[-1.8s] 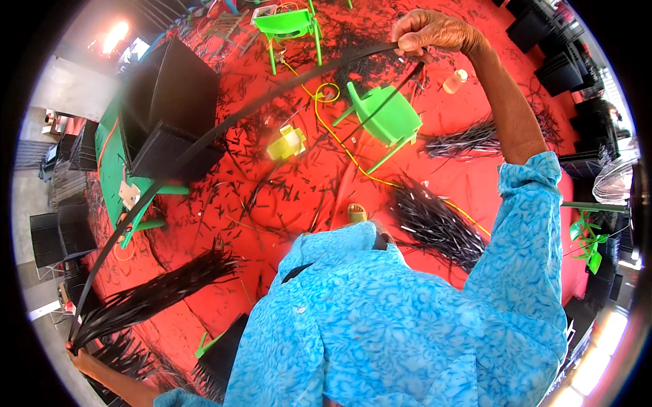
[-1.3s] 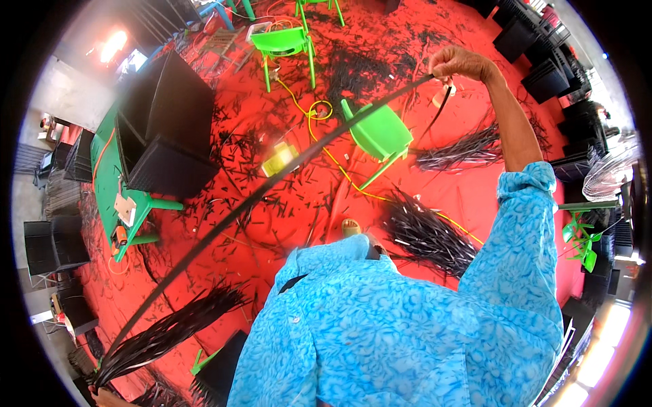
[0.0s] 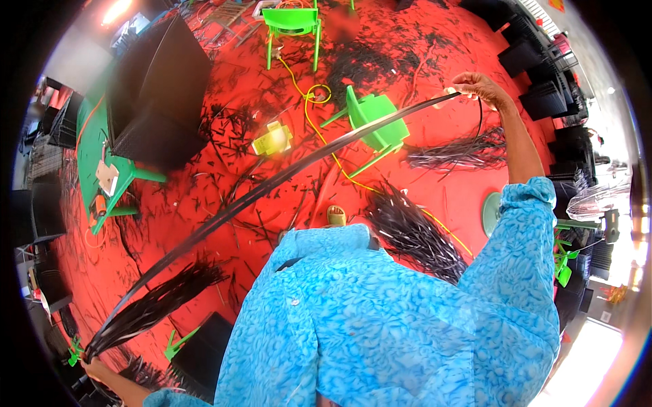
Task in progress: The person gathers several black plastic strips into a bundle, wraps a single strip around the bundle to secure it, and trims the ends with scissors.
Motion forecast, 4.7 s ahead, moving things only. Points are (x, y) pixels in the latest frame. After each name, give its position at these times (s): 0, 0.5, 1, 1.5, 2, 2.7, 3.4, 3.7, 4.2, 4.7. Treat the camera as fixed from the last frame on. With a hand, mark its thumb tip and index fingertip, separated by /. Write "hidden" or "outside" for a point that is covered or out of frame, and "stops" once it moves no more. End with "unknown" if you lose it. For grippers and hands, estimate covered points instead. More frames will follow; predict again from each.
bundle of black plastic strips: (151, 307) (150, 297) (174, 293) (173, 268) (235, 236) (228, 241) (205, 224) (228, 249) (230, 231) (214, 217)
few long black plastic strips: (267, 186) (211, 209) (249, 242) (240, 229) (252, 222) (270, 212) (225, 201) (240, 174) hidden hidden
left hand: (90, 356)/(80, 350) (97, 311)/(98, 310) (130, 279)/(129, 280) (192, 253)/(186, 238) (270, 222)/(264, 213) (252, 233)/(253, 216) (219, 206)/(226, 204) (209, 228)/(215, 227) (172, 192)/(175, 192) (107, 181)/(116, 185)
right hand: (458, 85)/(455, 82) (444, 65)/(439, 63) (393, 60)/(389, 58) (255, 183)/(252, 180) (259, 219)/(251, 213) (286, 179)/(297, 170) (232, 198)/(238, 186) (307, 173)/(303, 151) (403, 298)/(400, 296) (403, 264)/(397, 265)

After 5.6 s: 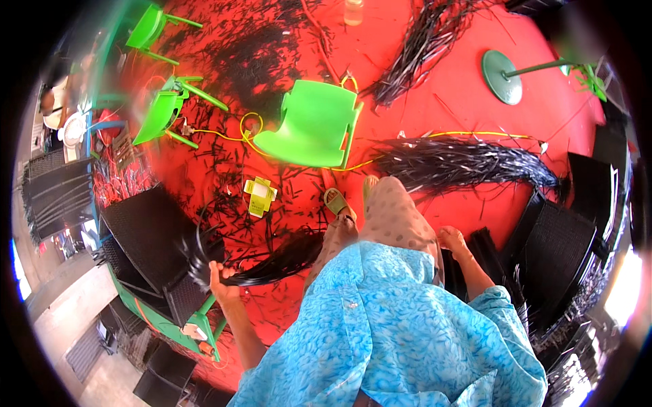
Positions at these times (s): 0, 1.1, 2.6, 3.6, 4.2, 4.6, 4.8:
bundle of black plastic strips: (260, 270) (255, 170) (244, 275) (279, 312) (289, 310) (280, 336) (288, 359)
few long black plastic strips: hidden hidden (250, 245) (262, 299) (264, 311) (276, 323) (288, 339)
yellow-handled scissors: (349, 80) (351, 82) (263, 232) (309, 175) (327, 120) (311, 149) (311, 149)
left hand: (211, 263)/(213, 262) (261, 166)/(263, 174) (253, 265)/(257, 264) (270, 313)/(270, 312) (276, 321)/(277, 315) (286, 333)/(287, 327) (293, 356)/(292, 351)
right hand: (441, 228)/(437, 230) (342, 89)/(364, 81) (270, 239)/(262, 229) (296, 174)/(299, 176) (317, 119)/(327, 107) (298, 305)/(283, 307) (312, 336)/(298, 338)

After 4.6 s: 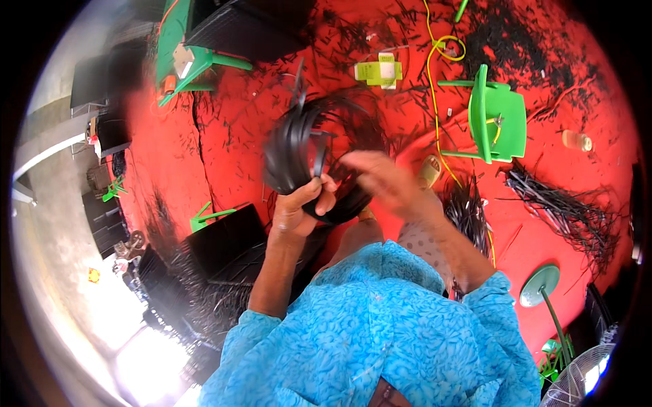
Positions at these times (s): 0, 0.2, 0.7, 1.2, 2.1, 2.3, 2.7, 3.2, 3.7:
bundle of black plastic strips: (301, 173) (265, 200) (215, 242) (234, 253) (269, 234) (246, 232) (202, 237) (212, 233) (219, 241)
few long black plastic strips: (320, 158) (302, 186) (263, 252) (263, 190) (282, 194) (280, 210) (282, 211) (265, 234) (257, 228)
left hand: (314, 180)/(321, 176) (278, 207)/(288, 202) (229, 248)/(238, 237) (261, 265)/(263, 254) (290, 241)/(299, 234) (251, 225)/(257, 218) (207, 236)/(216, 221) (224, 238)/(233, 222) (230, 252)/(239, 219)
right hand: (363, 179)/(351, 159) (313, 213)/(301, 196) (290, 255)/(290, 255) (277, 200)/(271, 210) (276, 193)/(259, 189) (278, 235)/(274, 227) (296, 238)/(300, 230) (288, 247)/(289, 236) (289, 244)/(298, 245)

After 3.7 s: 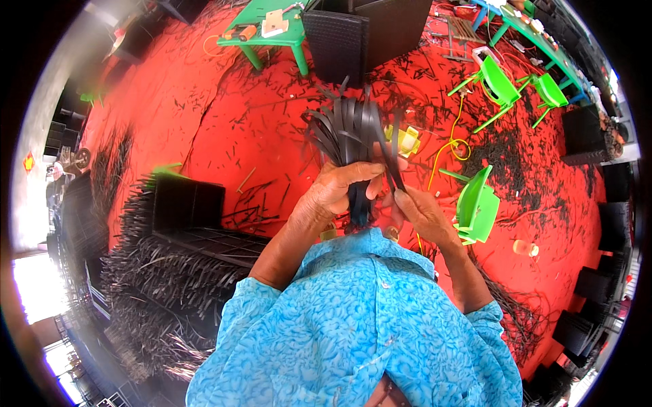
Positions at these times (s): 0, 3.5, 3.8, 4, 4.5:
bundle of black plastic strips: (354, 153) hidden (159, 128) (172, 127) (314, 145)
few long black plastic strips: (392, 163) (356, 119) (297, 122) (264, 125) (335, 170)
right hand: (398, 191)/(388, 201) (544, 215)/(542, 213) (515, 228)/(512, 226) (464, 240)/(465, 224) (333, 176)/(332, 164)

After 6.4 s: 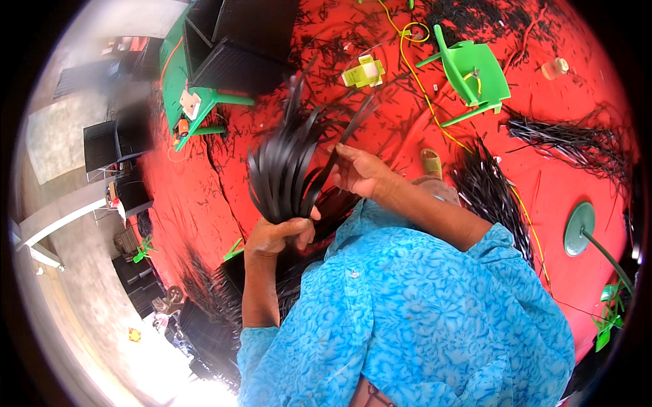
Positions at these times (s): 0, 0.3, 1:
left hand: (301, 218)/(312, 208) (313, 234)/(318, 223) (287, 182)/(290, 179)
right hand: (338, 139)/(332, 143) (337, 141)/(331, 145) (332, 151)/(326, 152)

